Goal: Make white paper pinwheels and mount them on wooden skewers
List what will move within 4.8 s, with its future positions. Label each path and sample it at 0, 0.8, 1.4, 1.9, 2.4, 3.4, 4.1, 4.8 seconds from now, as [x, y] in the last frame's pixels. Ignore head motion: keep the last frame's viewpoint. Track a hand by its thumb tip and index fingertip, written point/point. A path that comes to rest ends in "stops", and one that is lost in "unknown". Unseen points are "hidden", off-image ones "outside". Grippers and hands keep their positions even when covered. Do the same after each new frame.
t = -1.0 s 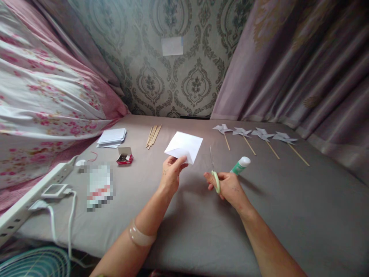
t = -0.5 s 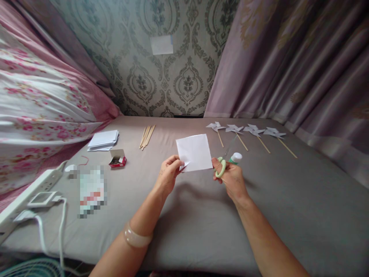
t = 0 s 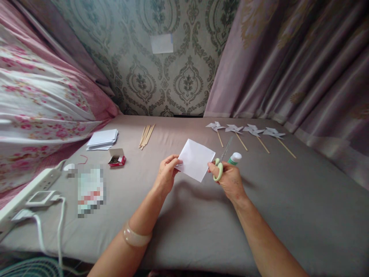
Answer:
white paper square: [195, 160] [200, 153] [180, 144] [183, 145] [184, 146] [183, 143] [183, 144] [184, 147]
green-handled scissors: [221, 160] [226, 161] [194, 181] [194, 180] [195, 179] stops
left hand: [183, 162]/[184, 161] [198, 167]/[196, 164] [183, 156]/[179, 159] [186, 158]/[183, 157] [186, 158]/[184, 157] stops
right hand: [208, 163]/[210, 171] [212, 161]/[211, 167] [186, 184]/[193, 195] [185, 186]/[195, 196] [187, 184]/[194, 195] [187, 182]/[197, 195] stops

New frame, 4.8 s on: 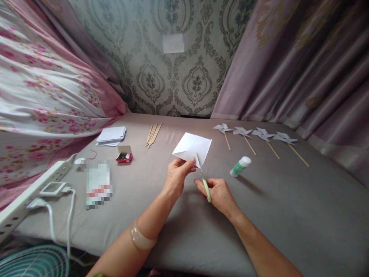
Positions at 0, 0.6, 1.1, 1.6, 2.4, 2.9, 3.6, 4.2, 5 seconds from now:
white paper square: [193, 148] [193, 157] [191, 165] [191, 166] [191, 166] [192, 163] [196, 164] [200, 166] [199, 167]
green-handled scissors: [204, 179] [211, 188] [287, 193] [225, 203] [223, 198] [285, 195] stops
green and white glue stick: [241, 166] [241, 166] [241, 166] [241, 166] [241, 166] [241, 166] [241, 166] [227, 162] [203, 160]
left hand: [196, 159]/[194, 159] [191, 163]/[190, 164] [187, 167]/[185, 164] [237, 205]/[234, 197] [231, 197]/[226, 193] [206, 183]/[204, 174] [214, 188]/[207, 180] [199, 176]/[199, 173] [195, 176]/[196, 177]
right hand: [194, 183]/[204, 196] [203, 193]/[215, 201] [272, 195]/[288, 212] [228, 207]/[229, 211] [228, 209]/[229, 201] [286, 201]/[289, 202] [238, 173]/[242, 164] [229, 166]/[226, 159] [207, 159]/[202, 158]

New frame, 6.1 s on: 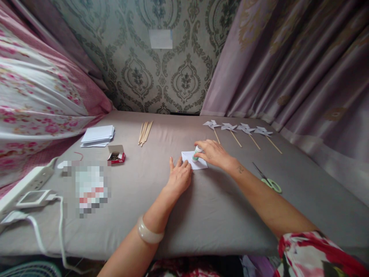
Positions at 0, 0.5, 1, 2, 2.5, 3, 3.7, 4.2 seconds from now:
green and white glue stick: [197, 153] [196, 153] [197, 153] [228, 145] [224, 149] stops
left hand: [190, 170]/[192, 170] [190, 170]/[192, 170] [189, 171]/[192, 170] [185, 165]/[188, 164] [178, 164]/[183, 164] [181, 167]/[188, 166] [182, 166]/[188, 165] [185, 170]/[188, 168]
right hand: [195, 155]/[195, 147] [194, 152]/[196, 147] [198, 152]/[194, 146] [221, 152]/[217, 151] [219, 158]/[222, 154] [218, 159]/[220, 157] [219, 165]/[221, 167] [199, 173]/[198, 165]

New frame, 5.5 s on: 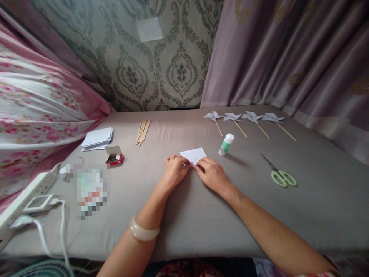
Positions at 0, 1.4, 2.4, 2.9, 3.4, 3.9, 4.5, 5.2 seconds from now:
left hand: [190, 166]/[191, 166] [191, 165]/[194, 166] [190, 166]/[194, 167] [191, 166]/[194, 167] [191, 166]/[193, 168] [199, 169]/[199, 166] [188, 164]/[192, 164] [187, 166]/[190, 167]
right hand: [196, 167]/[196, 169] [197, 163]/[199, 166] [197, 163]/[194, 162] [197, 163]/[194, 162] [205, 159]/[199, 157] [215, 160]/[211, 160] [208, 164]/[203, 159] [199, 170]/[196, 171]

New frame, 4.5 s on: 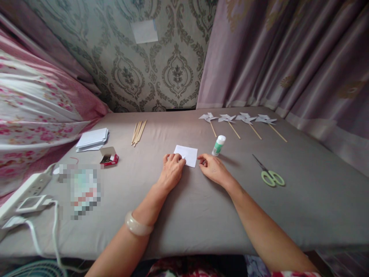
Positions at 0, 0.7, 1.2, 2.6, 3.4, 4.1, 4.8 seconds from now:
right hand: [201, 165]/[196, 160] [192, 170]/[189, 172] [190, 167]/[186, 168] [188, 161]/[186, 163] [187, 162]/[185, 162] [188, 163]/[184, 165] [190, 162]/[184, 162]

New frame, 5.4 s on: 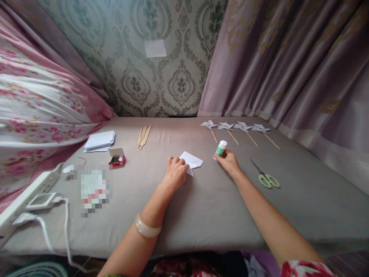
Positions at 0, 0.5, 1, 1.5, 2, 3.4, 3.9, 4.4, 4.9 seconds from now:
green and white glue stick: [220, 149] [198, 156] [190, 158] [188, 158] [188, 155] [234, 147] [225, 153] stops
left hand: [184, 169]/[188, 171] [179, 164]/[182, 166] [178, 164]/[179, 166] [178, 164]/[179, 167] [178, 165]/[180, 167] [180, 165]/[182, 168] [186, 166]/[187, 168] [188, 165]/[189, 167] [179, 159]/[180, 160]
right hand: [214, 155]/[218, 150] [204, 157]/[197, 154] [193, 155]/[191, 158] [191, 154]/[187, 157] [189, 157]/[188, 152] [223, 151]/[224, 150] [219, 159]/[222, 159] [218, 167]/[220, 171] [202, 159]/[198, 158]

